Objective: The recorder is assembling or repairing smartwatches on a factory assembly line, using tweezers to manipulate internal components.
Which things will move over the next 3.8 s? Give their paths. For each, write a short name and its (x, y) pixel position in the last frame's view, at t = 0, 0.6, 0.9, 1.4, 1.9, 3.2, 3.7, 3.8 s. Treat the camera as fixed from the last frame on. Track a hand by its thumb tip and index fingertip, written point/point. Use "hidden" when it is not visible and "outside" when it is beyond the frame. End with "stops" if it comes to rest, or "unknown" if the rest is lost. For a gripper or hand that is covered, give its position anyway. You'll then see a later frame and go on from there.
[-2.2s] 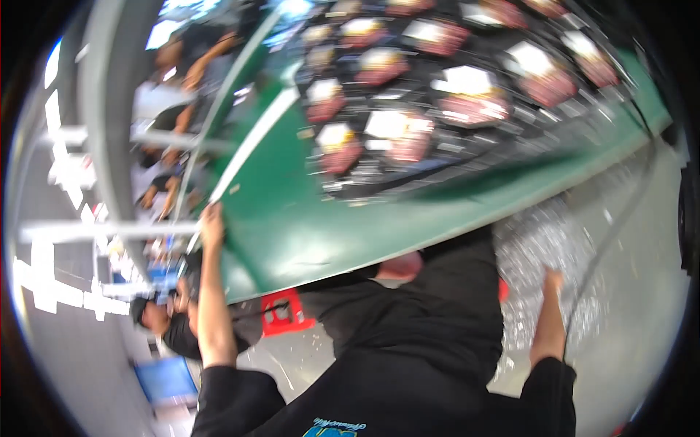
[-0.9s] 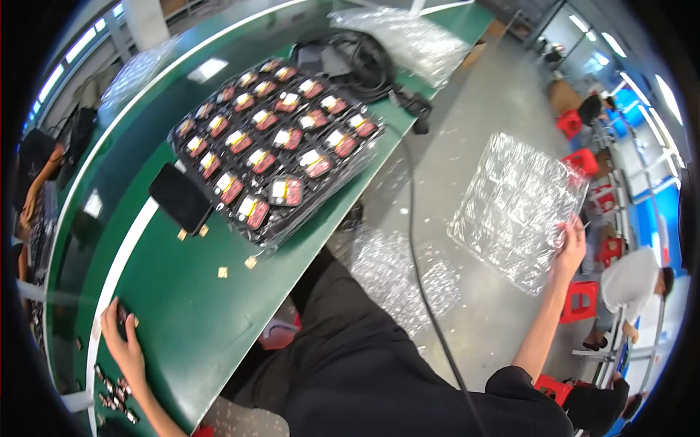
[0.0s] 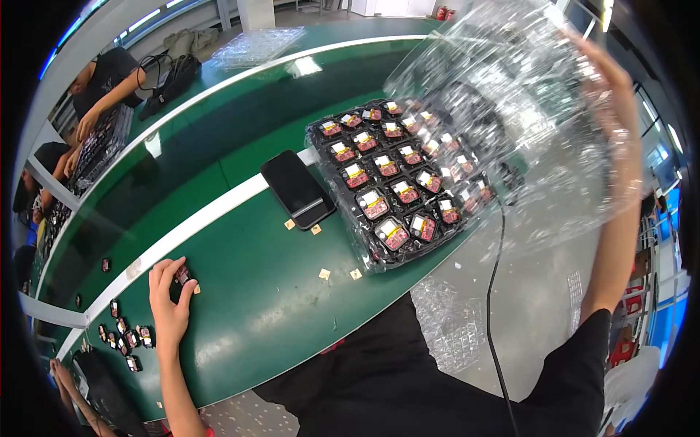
clear plastic tray: (514, 126) (402, 161) (406, 180) stops
metal tweezers: (509, 262) (325, 174) (323, 208) (320, 269) (319, 327) (276, 299) stops
open smartwatch case with red circuit board: (183, 276) (190, 277) (195, 279) (234, 289) (252, 292) (258, 309) stops
left hand: (190, 284)/(181, 263) (201, 285)/(189, 263) (207, 289)/(195, 267) (239, 304)/(234, 272) (254, 313)/(244, 278) (263, 337)/(247, 294) stops
right hand: (591, 46)/(572, 39) (335, 172)/(345, 162) (346, 154)/(358, 137) (495, 305)/(484, 321) (313, 332)/(306, 318) (289, 299)/(273, 289) stops

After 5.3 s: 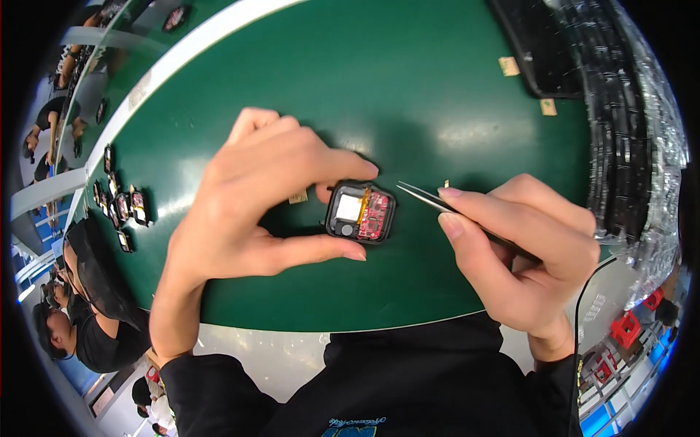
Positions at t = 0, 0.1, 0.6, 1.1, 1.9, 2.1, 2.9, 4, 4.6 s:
metal tweezers: (446, 208) (457, 210) (451, 214) (438, 214) (451, 228) (452, 225) (486, 214) (440, 203) (434, 201)
open smartwatch case with red circuit board: (361, 212) (362, 215) (669, 159) hidden hidden hidden hidden hidden hidden
open smartwatch case with red circuit board: (175, 19) (175, 19) (175, 19) (175, 19) outside outside (369, 149) (392, 209) (389, 209)
right hand: (456, 219)/(447, 191) (461, 219)/(465, 191) (444, 217)/(447, 195) (435, 227)/(429, 204) (440, 230)/(440, 209) (441, 226)/(439, 204) (469, 212)/(474, 184) (458, 212)/(449, 189) (455, 212)/(444, 189)

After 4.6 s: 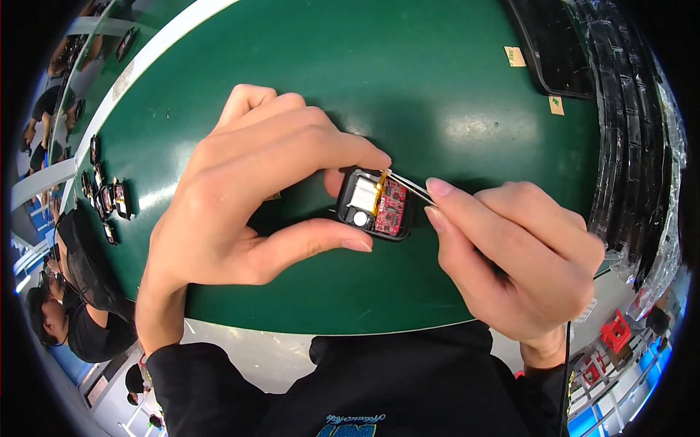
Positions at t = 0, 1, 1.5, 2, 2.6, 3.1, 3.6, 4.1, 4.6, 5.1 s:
metal tweezers: (429, 197) (428, 205) (425, 211) (463, 192) (463, 197) (463, 204) (483, 200) (476, 213) (438, 200) (434, 197)
open smartwatch case with red circuit board: (377, 203) (368, 211) (366, 214) (364, 208) hidden hidden hidden hidden hidden hidden
open smartwatch case with red circuit board: (126, 43) (126, 43) (126, 43) (126, 43) (126, 43) outside (327, 122) (371, 187) (380, 204) (379, 203)
left hand: (358, 266)/(357, 158) (354, 270)/(352, 167) (349, 262)/(354, 173) (348, 237)/(365, 167) unknown
right hand: (452, 210)/(441, 184) (453, 212)/(439, 191) (454, 220)/(439, 200) (461, 201)/(471, 170) (448, 199)/(447, 175) (447, 201)/(449, 174) (464, 190)/(471, 167) (470, 210)/(470, 189) (454, 211)/(447, 189) (455, 211)/(447, 184)

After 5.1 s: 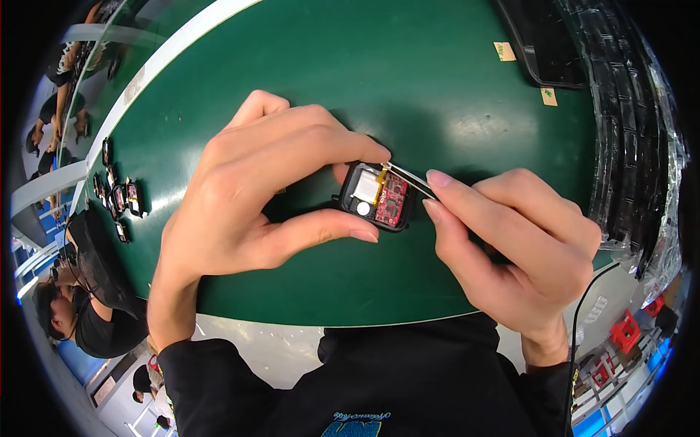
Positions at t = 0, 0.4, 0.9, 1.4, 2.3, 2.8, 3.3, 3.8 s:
metal tweezers: (429, 190) (426, 200) (421, 203) (455, 189) (480, 191) (462, 193) (483, 158) (471, 191)
open smartwatch case with red circuit board: (376, 197) (366, 204) (365, 209) (363, 182) hidden hidden hidden hidden
open smartwatch case with red circuit board: (113, 68) (113, 68) (113, 68) (113, 68) (113, 68) (153, 19) (179, 47) (272, 146)
left hand: (361, 251)/(366, 153) (350, 261)/(360, 160) (351, 261)/(355, 169) (334, 218)/(343, 139) outside (165, 29)/(166, 6) (326, 82)/(311, 36) (295, 182)/(302, 110)
right hand: (451, 204)/(440, 177) (448, 208)/(436, 186) (446, 210)/(432, 192) (453, 199)/(460, 175) (461, 182)/(463, 159) (442, 193)/(448, 176) (484, 165)/(484, 152) (460, 191)/(459, 166)

